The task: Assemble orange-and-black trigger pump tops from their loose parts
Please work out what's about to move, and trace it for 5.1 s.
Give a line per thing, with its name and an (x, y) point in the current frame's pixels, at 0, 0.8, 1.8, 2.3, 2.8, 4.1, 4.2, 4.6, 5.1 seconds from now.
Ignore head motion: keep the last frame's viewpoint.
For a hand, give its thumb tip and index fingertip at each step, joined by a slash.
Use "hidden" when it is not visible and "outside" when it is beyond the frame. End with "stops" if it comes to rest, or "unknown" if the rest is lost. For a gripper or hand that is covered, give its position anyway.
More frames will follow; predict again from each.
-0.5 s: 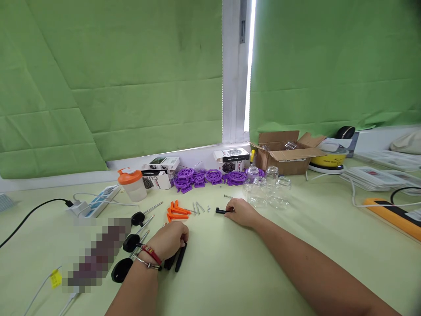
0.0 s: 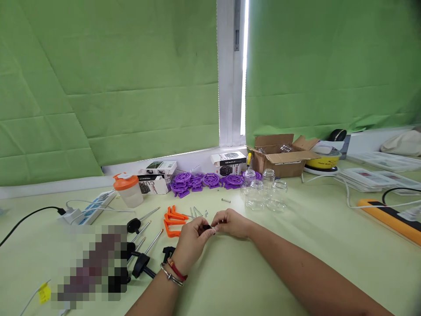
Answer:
black plastic lever: (208, 227) (207, 230) (210, 232) (213, 235) (213, 241) (187, 263) (186, 263) (184, 261) (184, 257)
small metal spring: (226, 200) (226, 200) (216, 212) (209, 220) hidden hidden hidden hidden hidden
left hand: (214, 230)/(211, 231) (215, 232)/(210, 234) (215, 232)/(211, 232) (216, 233)/(212, 234) (216, 235)/(213, 238) (193, 251)/(193, 248) (192, 251)/(192, 248) (189, 249)/(190, 246) (189, 240)/(190, 236)
right hand: (216, 227)/(213, 225) (212, 219)/(209, 221) (230, 209)/(225, 211) (212, 223)/(212, 216) (217, 233)/(211, 235) (219, 247)/(210, 244) (219, 246)/(210, 245) (218, 248)/(210, 242) (217, 250)/(207, 234)

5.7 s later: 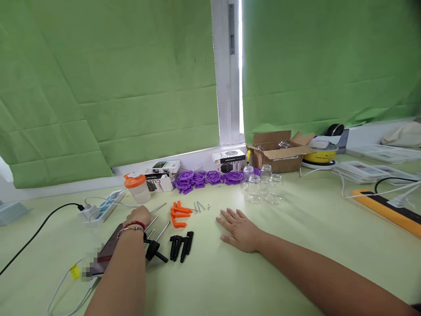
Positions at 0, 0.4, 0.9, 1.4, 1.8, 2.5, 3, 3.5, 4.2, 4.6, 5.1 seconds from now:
black pump body with metal rod: (151, 213) (152, 213) (163, 195) (165, 205) (183, 208) (202, 209) (206, 211) (206, 211) (210, 215) (216, 219) (217, 221)
orange plastic trigger: (178, 224) (178, 224) (178, 224) (197, 213) (213, 203) (242, 211) (240, 216) (240, 212) (229, 211) (222, 216) (219, 218)
left hand: (152, 213)/(146, 213) (154, 209)/(151, 207) (163, 192)/(160, 191) (166, 201)/(163, 200) (183, 198)/(183, 199) (207, 210)/(205, 204) (212, 213)/(210, 206) (213, 212)/(210, 208) (218, 218)/(213, 209) (225, 224)/(220, 214) (226, 226)/(220, 213)

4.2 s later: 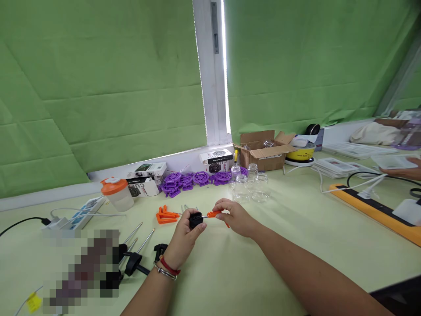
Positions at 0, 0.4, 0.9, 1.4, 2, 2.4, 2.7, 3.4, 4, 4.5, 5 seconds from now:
black pump body with metal rod: (195, 220) (202, 225) (203, 227) (203, 230) (205, 236) (204, 232) (203, 232) (202, 232) (205, 241) (206, 256) (202, 252)
orange plastic trigger: (216, 214) (209, 220) (205, 223) (206, 225) (208, 229) (207, 226) (206, 225) (203, 227) (211, 237) (216, 261) (212, 256)
left hand: (204, 223)/(200, 213) (212, 228)/(207, 218) (213, 230)/(207, 217) (213, 232)/(205, 212) (199, 217)/(205, 214) (196, 215)/(206, 213) (196, 215)/(209, 215) (196, 218)/(209, 216) (206, 224)/(215, 233) (209, 239)/(222, 254) (204, 236)/(218, 248)
right hand: (216, 215)/(213, 214) (212, 222)/(208, 220) (210, 227)/(201, 224) (212, 232)/(201, 225) (210, 240)/(202, 230) (207, 238)/(202, 227) (209, 233)/(203, 226) (209, 234)/(204, 234) (211, 237)/(208, 235) (196, 213)/(193, 211) (193, 211)/(192, 213)

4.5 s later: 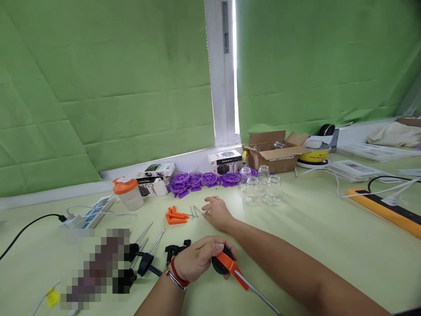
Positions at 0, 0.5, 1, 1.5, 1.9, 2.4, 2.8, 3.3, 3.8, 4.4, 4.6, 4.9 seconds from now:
black plastic lever: hidden hidden hidden hidden hidden hidden hidden hidden hidden (187, 255) (191, 256) (205, 241)
black pump body with metal rod: (222, 261) (217, 256) (216, 252) (210, 233) (214, 235) (217, 234) (217, 234) (213, 230) (208, 225) (179, 208) (180, 208) (184, 209)
orange plastic trigger: (231, 266) (226, 260) (225, 255) (217, 227) (223, 228) (223, 227) (224, 227) (208, 223) (203, 222) (176, 199) (179, 199) (182, 200)
long thin metal spring: hidden hidden hidden (213, 195) (217, 215) (214, 219) (214, 218) hidden hidden hidden hidden hidden
left hand: (225, 243)/(238, 260) (219, 240)/(234, 253) (217, 235)/(232, 247) (205, 215)/(217, 224) (208, 218)/(221, 224) (212, 219)/(224, 229) (212, 218)/(222, 228) (207, 215)/(219, 220) (202, 215)/(207, 217) (174, 206)/(178, 204) (177, 207)/(180, 204) (180, 208)/(184, 204)
right hand: (206, 214)/(203, 212) (202, 212)/(201, 214) (203, 211)/(202, 212) (218, 196)/(219, 198) (221, 208)/(217, 208) (218, 214)/(216, 216) (217, 213)/(215, 212) (214, 223)/(208, 226) (216, 225)/(204, 223) (192, 259)/(186, 249) (192, 253)/(190, 249) (208, 245)/(205, 244)

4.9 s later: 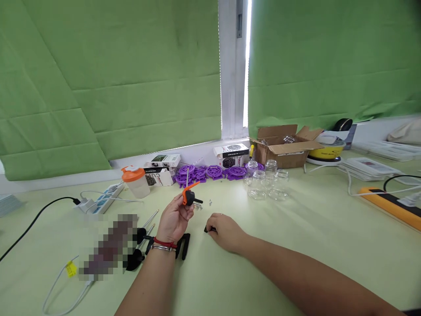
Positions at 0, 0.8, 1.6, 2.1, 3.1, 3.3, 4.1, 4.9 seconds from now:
black plastic lever: (209, 229) (224, 213) stops
black pump body with metal rod: (189, 197) (203, 207) stops
orange plastic trigger: (187, 189) (204, 195) stops
left hand: (186, 196)/(189, 193) (200, 199)/(205, 200) (209, 205)/(208, 202) (208, 205)/(208, 203) (210, 205)/(209, 205) (210, 205)/(209, 206) stops
right hand: (212, 233)/(208, 232) (223, 217)/(220, 212) (226, 214)/(220, 212) (227, 213)/(220, 212) stops

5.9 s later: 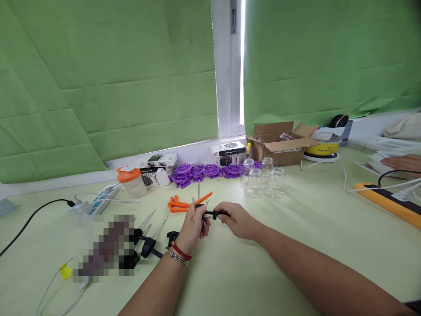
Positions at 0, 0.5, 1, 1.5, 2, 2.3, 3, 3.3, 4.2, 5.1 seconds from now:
black plastic lever: (220, 213) (212, 218) (219, 220) (219, 221) (218, 224) (220, 222) (220, 223) (219, 221) (218, 219) (213, 217)
black pump body with metal rod: (200, 210) (199, 205) (198, 200) (198, 201) (198, 205) (200, 206) (206, 204) (206, 203) (202, 204) (203, 205)
orange plastic trigger: (203, 198) (200, 201) (197, 204) (196, 202) (197, 203) (200, 199) (205, 198) hidden hidden hidden
right hand: (222, 216)/(215, 216) (213, 221)/(204, 213) (215, 215)/(210, 211) (215, 215)/(212, 211) (214, 216)/(210, 210) (215, 216)/(212, 209) (217, 218)/(214, 208) (217, 217)/(212, 208) (217, 218)/(214, 217) (215, 216)/(212, 219)

